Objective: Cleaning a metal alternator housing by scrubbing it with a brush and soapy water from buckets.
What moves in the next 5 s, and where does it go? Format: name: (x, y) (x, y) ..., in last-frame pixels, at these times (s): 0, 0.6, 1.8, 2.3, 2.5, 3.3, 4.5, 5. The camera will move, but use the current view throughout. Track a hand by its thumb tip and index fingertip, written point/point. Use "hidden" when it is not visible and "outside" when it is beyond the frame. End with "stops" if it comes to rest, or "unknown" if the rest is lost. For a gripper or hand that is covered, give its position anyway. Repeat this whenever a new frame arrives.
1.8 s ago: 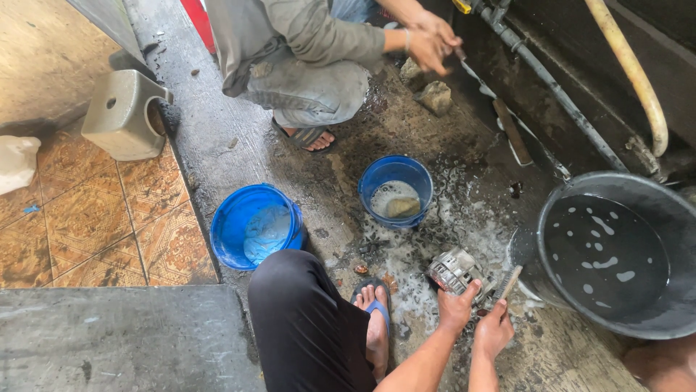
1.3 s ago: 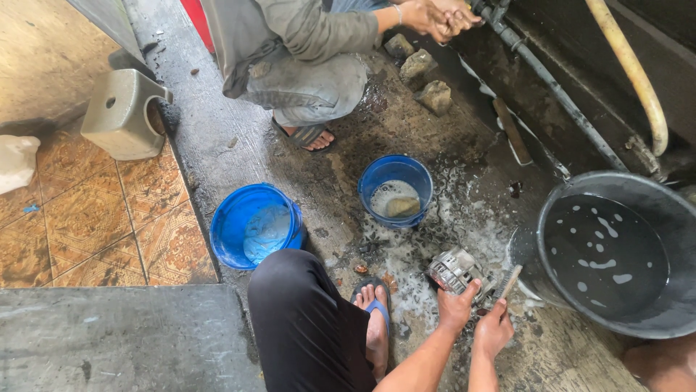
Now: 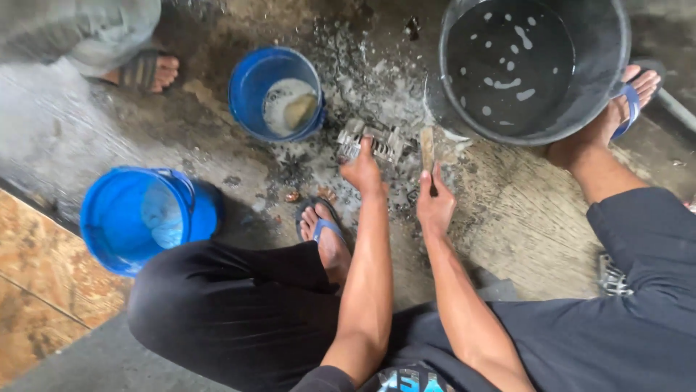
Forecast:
soapy metal alternator housing: (370, 143) (367, 139) (376, 144) (374, 142) (372, 144) (378, 156) (369, 139) (372, 141)
wooden scrub brush: (428, 158) (412, 141) (408, 162) (411, 132) (412, 145) (429, 176) (413, 124) (432, 140)
left hand: (368, 136)/(356, 144) (363, 130)/(360, 141) (381, 136)/(377, 149) (380, 134)/(377, 146) (375, 133)/(370, 145) (366, 133)/(375, 152) (363, 133)/(371, 157) (355, 136)/(360, 155)
right hand: (425, 172)/(436, 165) (407, 156)/(423, 142) (405, 176)/(420, 167) (406, 145)/(421, 139) (407, 160)/(423, 153) (413, 142)/(421, 139) (413, 142)/(424, 129) (426, 159)/(441, 148)

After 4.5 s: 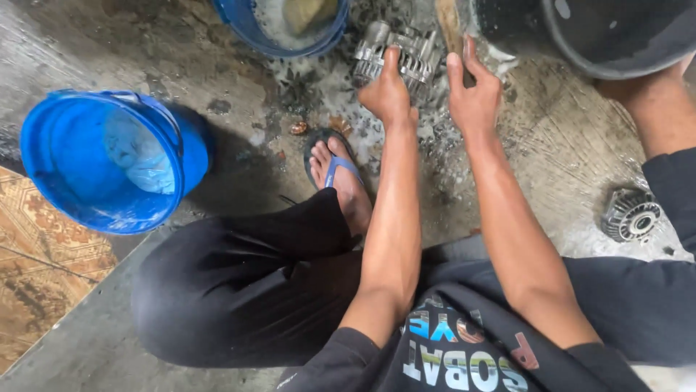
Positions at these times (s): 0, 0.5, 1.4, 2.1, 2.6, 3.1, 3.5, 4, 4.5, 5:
soapy metal alternator housing: (395, 58) (400, 62) hidden (376, 74) (395, 74) (391, 70) (390, 69) (386, 69) (389, 66) (384, 69)
wooden scrub brush: (452, 35) (478, 60) (290, 3) (309, 58) (468, 65) (462, 112) (468, 106) (462, 85) (459, 69) (453, 62)
left hand: (388, 50)/(396, 83) (376, 54)/(383, 82) (397, 57)/(382, 55) (391, 58)/(368, 59) (402, 49)/(361, 57) (396, 53)/(367, 72) (398, 52)/(368, 70) (395, 53)/(362, 81) (395, 47)/(352, 83) (391, 49)/(352, 81)
right hand: (452, 62)/(465, 43) (470, 88)/(488, 71) (327, 30)/(309, 9) (324, 49)/(336, 70) (479, 85)/(468, 103) (459, 131)/(470, 122) (462, 124)/(475, 111) (455, 106)/(470, 88) (447, 88)/(465, 69) (441, 84)/(459, 66)

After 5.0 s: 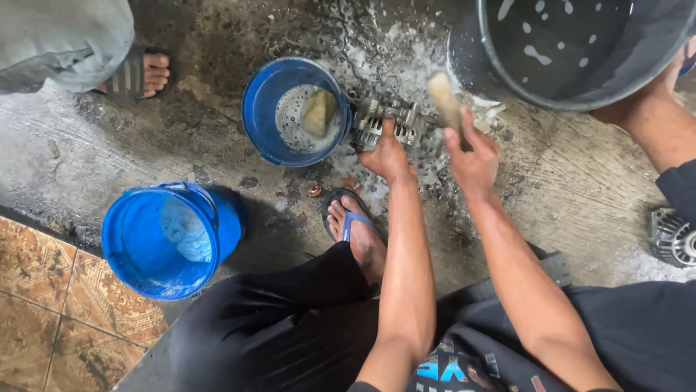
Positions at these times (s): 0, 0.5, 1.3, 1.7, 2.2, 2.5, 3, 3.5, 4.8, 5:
soapy metal alternator housing: (389, 125) (394, 123) (400, 126) (398, 121) (394, 121) (401, 137) (403, 119) (408, 136) (390, 134) (393, 127)
wooden scrub brush: (449, 109) (432, 108) (476, 155) (470, 130) (470, 143) (461, 120) (478, 102) (473, 124) (476, 149) (454, 111)
left hand: (389, 110)/(365, 138) (395, 106)/(364, 132) (412, 107)/(376, 119) (397, 110)/(373, 132) (391, 107)/(373, 134) (402, 116)/(383, 132) (402, 118)/(387, 120) (410, 125)/(387, 130) (386, 117)/(371, 143) (390, 112)/(372, 140)
right hand: (442, 130)/(456, 111) (428, 131)/(443, 110) (474, 170)/(486, 159) (467, 151)/(479, 137) (472, 163)/(481, 151) (458, 141)/(471, 122) (478, 128)/(490, 108) (466, 148)/(484, 130) (471, 164)/(482, 153) (450, 127)/(466, 113)

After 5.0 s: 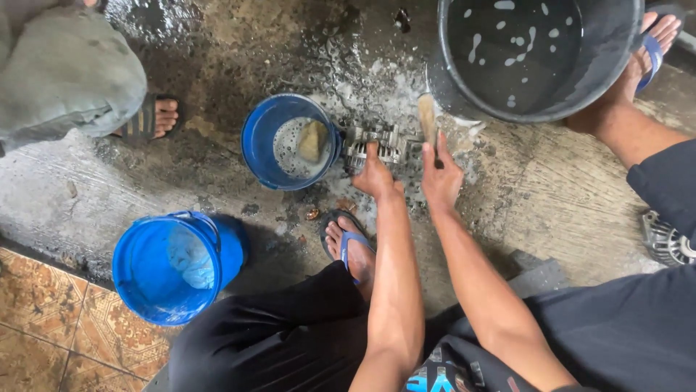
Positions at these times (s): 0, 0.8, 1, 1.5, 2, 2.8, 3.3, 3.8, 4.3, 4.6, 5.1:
soapy metal alternator housing: (377, 148) (375, 148) (373, 147) (362, 156) (372, 159) (413, 170) (415, 172) stops
wooden scrub brush: (430, 128) (438, 147) (425, 133) (456, 158) (449, 149) (460, 128) (463, 127) (469, 131) (469, 132) (466, 133) (468, 140)
left hand: (372, 134)/(361, 161) (368, 137)/(356, 166) (368, 136)/(357, 169) (348, 138)/(349, 167) (352, 150)/(359, 158) (389, 156)/(395, 166) (392, 161)/(395, 172) (395, 160)/(397, 182) (397, 161)/(401, 175) (393, 159)/(397, 172) (391, 159)/(402, 171)
right hand: (427, 143)/(441, 129) (435, 162)/(447, 151) (421, 151)/(435, 134) (454, 177)/(466, 167) (450, 170)/(457, 156) (445, 145)/(452, 152) (449, 145)/(458, 152) (451, 146)/(461, 156) (419, 161)/(477, 146) (422, 165)/(471, 147) (425, 173)/(464, 146)

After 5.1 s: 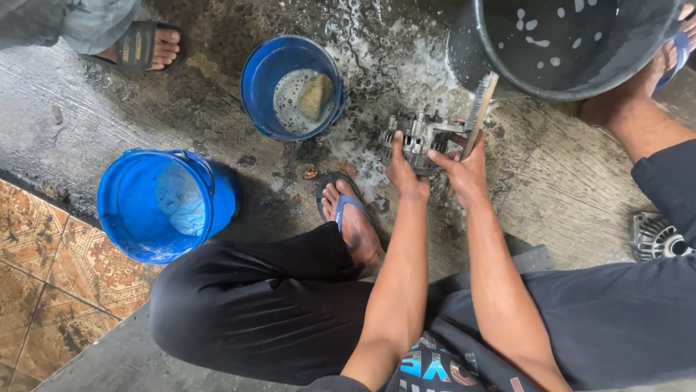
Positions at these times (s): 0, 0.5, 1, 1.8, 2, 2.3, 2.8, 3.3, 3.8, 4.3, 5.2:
soapy metal alternator housing: (422, 140) (410, 138) (406, 143) (379, 189) (379, 189) (379, 189) (379, 189) (379, 189) (379, 189) (379, 189) (395, 162)
wooden scrub brush: (478, 118) (459, 121) (464, 128) (447, 104) (388, 100) (392, 88) (390, 76) (378, 76) (363, 97) (393, 84) (440, 115)
small blue bucket with sponge: (293, 88) (293, 88) (293, 88) (288, 103) (324, 83) (378, 52) (374, 52) (376, 54) (363, 65) (304, 92) (256, 103)
left hand: (397, 128)/(405, 144) (385, 122)/(373, 145) (382, 126)/(374, 142) (312, 131)/(283, 148) (346, 120)/(314, 127) (378, 106)/(343, 94) (380, 108)/(338, 89) (379, 109)/(342, 91) (377, 123)/(334, 100) (326, 122)/(291, 132) (363, 132)/(369, 145)
right hand: (430, 147)/(472, 125) (436, 151)/(445, 132) (446, 151)/(452, 136) (441, 148)/(460, 109) (403, 144)/(401, 108) (406, 106)/(407, 95) (406, 92)/(409, 80) (388, 100)/(395, 88) (373, 102)/(376, 89) (414, 89)/(403, 72) (458, 123)/(448, 109)

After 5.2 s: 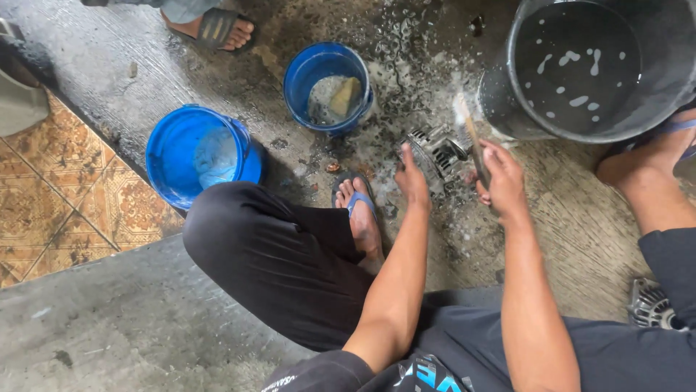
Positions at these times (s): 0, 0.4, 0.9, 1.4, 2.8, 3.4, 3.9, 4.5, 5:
soapy metal alternator housing: (435, 156) (451, 155) (447, 144) (441, 143) (442, 160) (459, 153) (467, 152) (471, 149) (472, 151)
wooden scrub brush: (474, 142) (468, 175) (457, 156) (463, 177) (458, 199) (463, 149) (456, 181) (463, 148) (455, 162)
left hand: (404, 142)/(402, 161) (438, 129)/(418, 150) (432, 134)/(432, 156) (427, 125)/(427, 149) (426, 137)/(428, 152) (431, 133)/(426, 143) (430, 135)/(424, 156) (433, 132)/(430, 151) (435, 133)/(432, 153)
right hand: (489, 150)/(482, 139) (472, 191)/(476, 173) (454, 181)/(460, 162) (461, 197)/(466, 182) (459, 217)/(463, 206) (461, 171)/(466, 158) (458, 203)/(466, 187) (465, 169)/(470, 154) (454, 185)/(463, 168)

